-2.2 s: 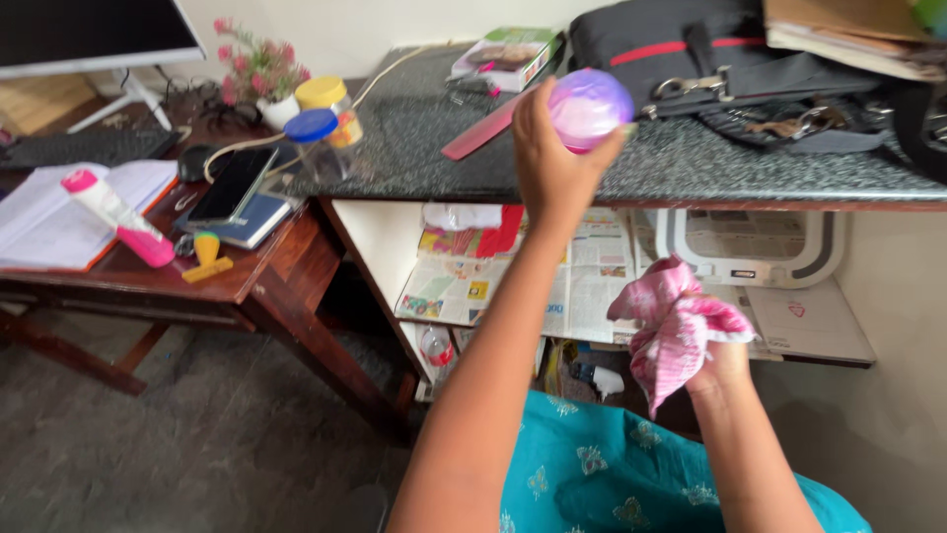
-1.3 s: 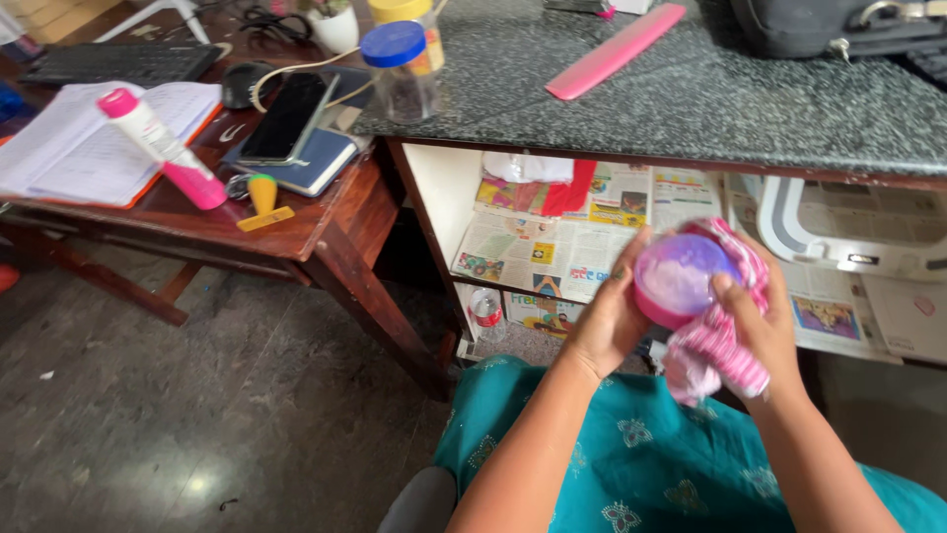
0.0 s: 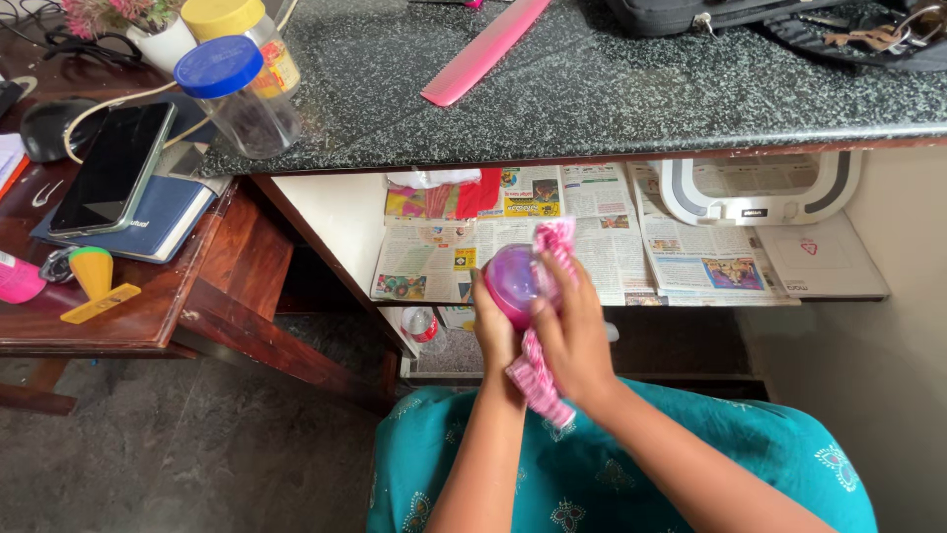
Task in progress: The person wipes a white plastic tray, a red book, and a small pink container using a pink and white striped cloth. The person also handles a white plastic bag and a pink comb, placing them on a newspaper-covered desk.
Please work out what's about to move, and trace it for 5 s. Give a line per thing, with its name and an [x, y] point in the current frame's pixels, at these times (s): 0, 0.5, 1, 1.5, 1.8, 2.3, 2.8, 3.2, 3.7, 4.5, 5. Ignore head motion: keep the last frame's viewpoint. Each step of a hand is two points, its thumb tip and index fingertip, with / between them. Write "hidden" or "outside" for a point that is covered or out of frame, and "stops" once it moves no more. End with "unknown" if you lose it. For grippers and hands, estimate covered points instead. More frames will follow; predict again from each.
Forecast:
small round pink container: [512, 299] [532, 296] [503, 303] [534, 304] [578, 300] [619, 308] [543, 261] [531, 262] [482, 291] [477, 303] [480, 300]
translucent purple dome lid: [516, 275] [547, 285] [511, 280] [546, 290] [598, 283] [680, 286] [610, 344] [565, 348] [519, 375] stops
pink and white striped cloth: [545, 333] [578, 332] [564, 228] [580, 250] stops
left hand: [475, 272]/[514, 261] [503, 269]/[518, 257] [466, 271]/[481, 262] [496, 276]/[521, 265] [544, 281]/[570, 273] [604, 273]/[638, 262] [502, 251]/[537, 236] [486, 256]/[518, 237] [386, 266]/[373, 255] [129, 328]/[121, 311] [56, 280]/[42, 279]
right hand: [544, 299]/[543, 264] [568, 255]/[552, 255] [564, 217]/[554, 200] [538, 327]/[552, 249] [587, 318]/[629, 247] [657, 324]/[699, 246] [611, 397]/[594, 311] [568, 397]/[535, 301] [534, 427]/[486, 330] stops

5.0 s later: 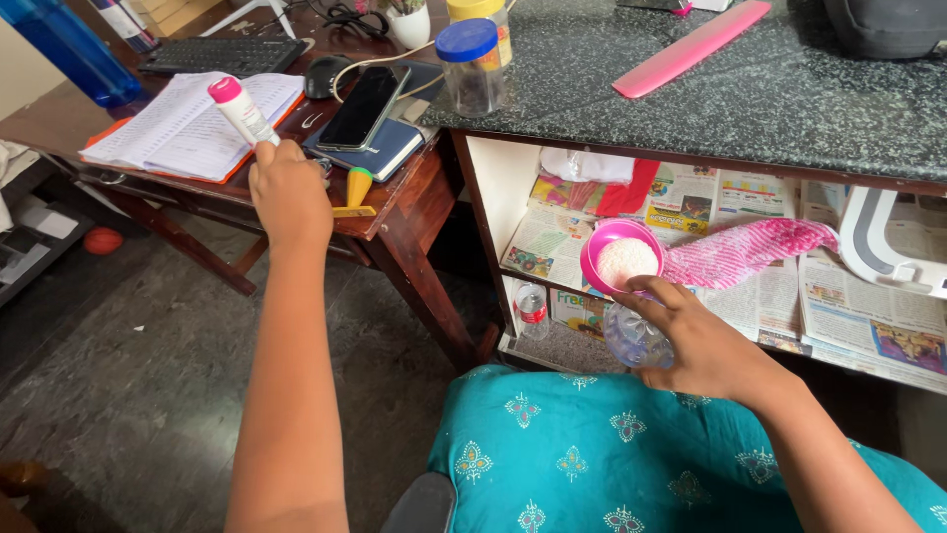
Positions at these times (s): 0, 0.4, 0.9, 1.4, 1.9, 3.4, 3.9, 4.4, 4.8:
small round pink container: [621, 258] [622, 262] [626, 270] [648, 280] [652, 276] [758, 305] [752, 308] [741, 286] [933, 267]
translucent purple dome lid: [639, 332] [639, 336] [649, 342] [668, 352] [676, 354] [815, 293] [804, 296] [782, 288] outside
small dark metallic ring-shaped trinket: [320, 169] [316, 165] [469, 208] [635, 254] hidden hidden hidden hidden hidden
left hand: [314, 167]/[307, 164] [299, 159]/[291, 160] [450, 225]/[444, 231] [622, 257]/[624, 260] [618, 228]/[601, 215] [732, 266]/[760, 275] [733, 270]/[748, 276] [720, 270]/[728, 268] [702, 259]/[730, 274]
right hand: [642, 380]/[614, 291] [644, 383]/[612, 294] [658, 386]/[612, 299] [676, 397]/[628, 311] [682, 398]/[635, 311] [770, 347]/[809, 261] [767, 351]/[798, 259] [741, 316]/[787, 259] [911, 274]/outside

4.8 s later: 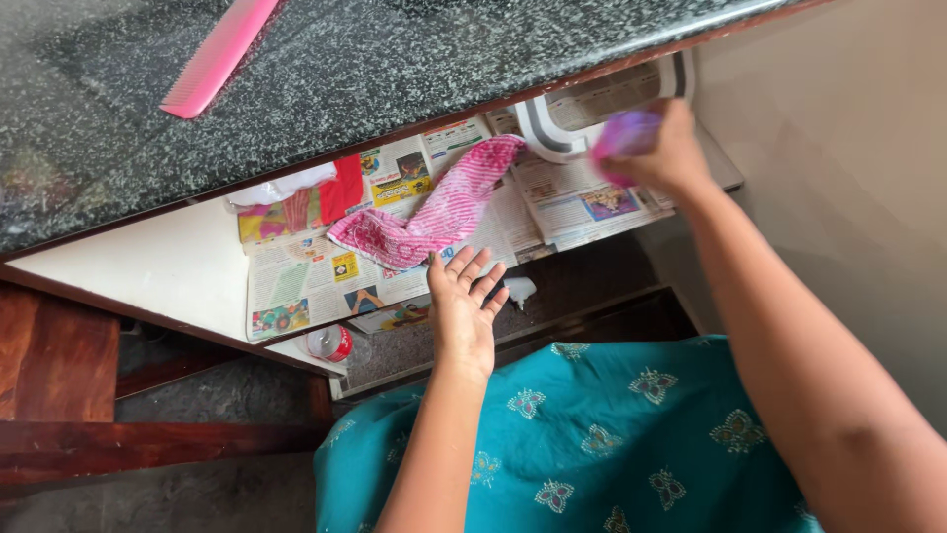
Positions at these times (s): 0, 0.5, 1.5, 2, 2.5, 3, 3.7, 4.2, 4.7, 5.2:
small round pink container: [616, 154] [688, 158] [694, 169] stops
translucent purple dome lid: [632, 138] [695, 145] [705, 159] stops
metal hair clips with pink tips: outside outside outside outside outside outside [429, 288] [276, 309] [269, 336] [269, 336]
left hand: [433, 256]/[473, 247] [440, 247]/[482, 244] [389, 255]/[464, 211] [367, 251]/[403, 229] [354, 241]/[383, 222] [352, 240]/[381, 222] [386, 242]/[405, 240] [291, 220]/[240, 217] [308, 225]/[280, 220] [415, 244]/[462, 217]
right hand: [604, 169]/[656, 112] [676, 167]/[729, 134] [405, 348]/[383, 264] [310, 207]/[278, 173] outside outside [448, 297]/[437, 280] [298, 318]/[290, 295] [302, 325]/[291, 289] [423, 341]/[404, 276]

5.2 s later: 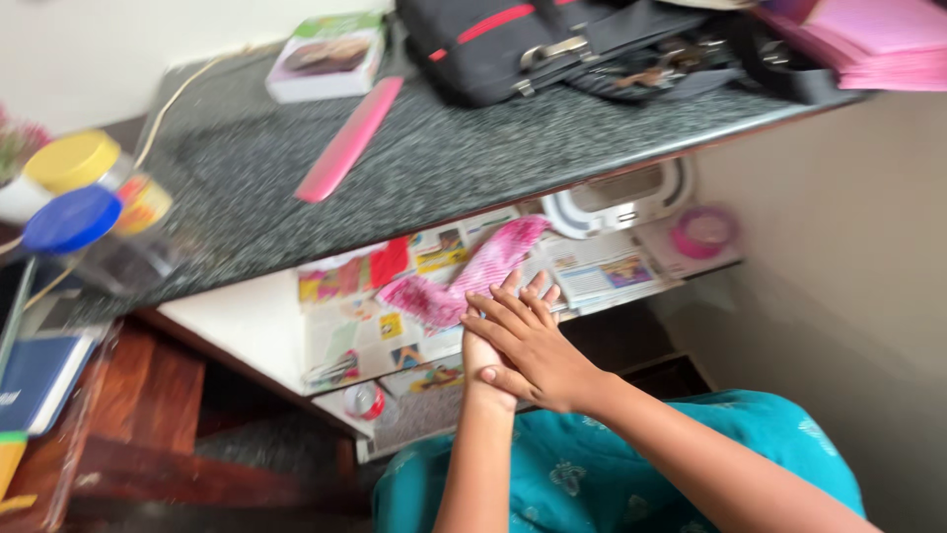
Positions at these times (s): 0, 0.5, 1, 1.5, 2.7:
stack of pink papers: [880, 41] [880, 41] [845, 42] [929, 34] [526, 354]
left hand: [465, 295]/[503, 273] [452, 304]/[498, 291] [457, 306]/[499, 293] [451, 304]/[496, 291] [504, 340]/[506, 318]
right hand: [482, 369]/[467, 315] [821, 139]/[910, 67] [874, 93]/[866, 38] [933, 107]/outside [560, 421]/[556, 349]

